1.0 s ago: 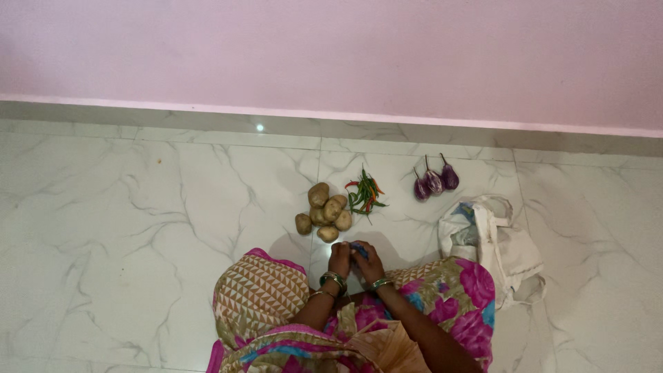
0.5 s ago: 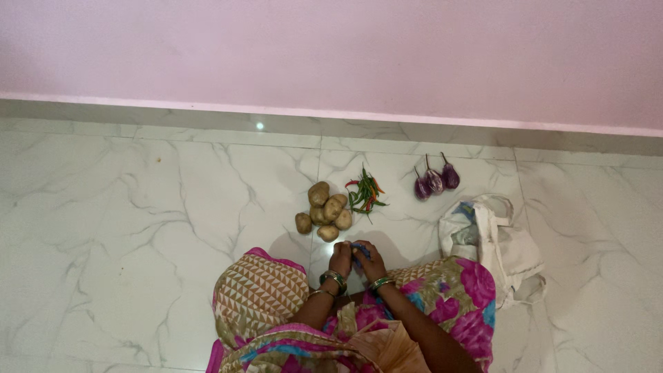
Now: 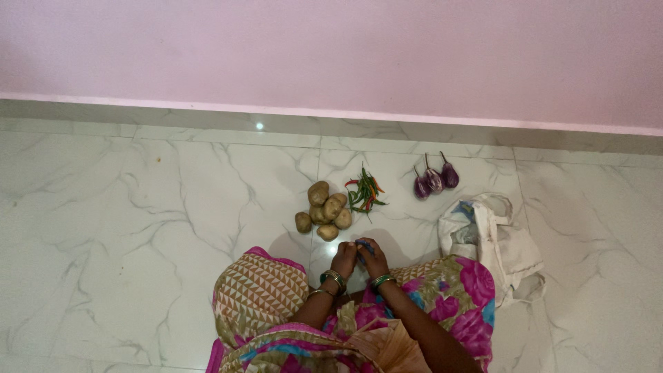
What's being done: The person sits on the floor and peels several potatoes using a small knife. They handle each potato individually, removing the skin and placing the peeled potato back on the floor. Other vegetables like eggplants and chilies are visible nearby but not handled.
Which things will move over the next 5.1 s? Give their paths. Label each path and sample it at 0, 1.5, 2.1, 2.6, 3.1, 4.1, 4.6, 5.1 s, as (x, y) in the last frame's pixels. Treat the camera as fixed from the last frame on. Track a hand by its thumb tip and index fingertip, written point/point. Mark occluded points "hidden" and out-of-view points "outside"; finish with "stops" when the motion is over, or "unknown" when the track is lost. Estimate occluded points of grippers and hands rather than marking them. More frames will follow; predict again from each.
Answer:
small brown potato: (350, 248) (335, 244) (336, 243) (351, 247) (345, 244) (335, 244) (344, 242) (355, 243)
small blue-handled knife: (366, 247) (351, 257) (351, 260) (366, 245) (360, 249) (349, 264) (356, 254) (371, 239)
left hand: (353, 241)/(354, 243) (336, 232)/(339, 238) (334, 234)/(339, 237) (354, 243)/(355, 246) (346, 238)/(349, 240) (329, 232)/(339, 235) (343, 230)/(348, 236) (357, 237)/(357, 238)
right hand: (358, 243)/(358, 238) (344, 257)/(343, 246) (345, 261)/(344, 251) (359, 241)/(358, 237) (354, 248)/(356, 241) (344, 265)/(341, 253) (351, 254)/(352, 245) (364, 238)/(365, 234)

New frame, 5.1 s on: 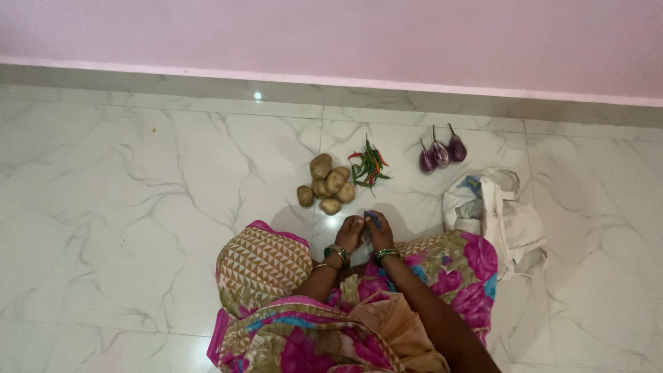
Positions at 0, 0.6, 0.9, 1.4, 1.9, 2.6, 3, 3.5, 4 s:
small brown potato: (357, 222) (360, 228) (347, 230) (347, 229) (350, 222) (335, 220) (351, 219) (357, 225) hidden
small blue-handled knife: (373, 218) (370, 226) (361, 228) (361, 225) (364, 222) (350, 238) (365, 219) (369, 219) (365, 223)
left hand: (360, 216)/(359, 217) (360, 216)/(364, 213) (356, 220)/(353, 221) (355, 214)/(355, 219) (350, 209)/(355, 222) (333, 207)/(337, 212) (354, 212)/(355, 221) (362, 218)/(355, 225) (328, 190)/(307, 181)
right hand: (366, 217)/(367, 213) (370, 213)/(368, 211) (361, 220)/(354, 217) (354, 223)/(353, 216) (359, 221)/(359, 213) (344, 240)/(342, 229) (360, 218)/(362, 211) (362, 214)/(363, 210) (356, 221)/(358, 216)

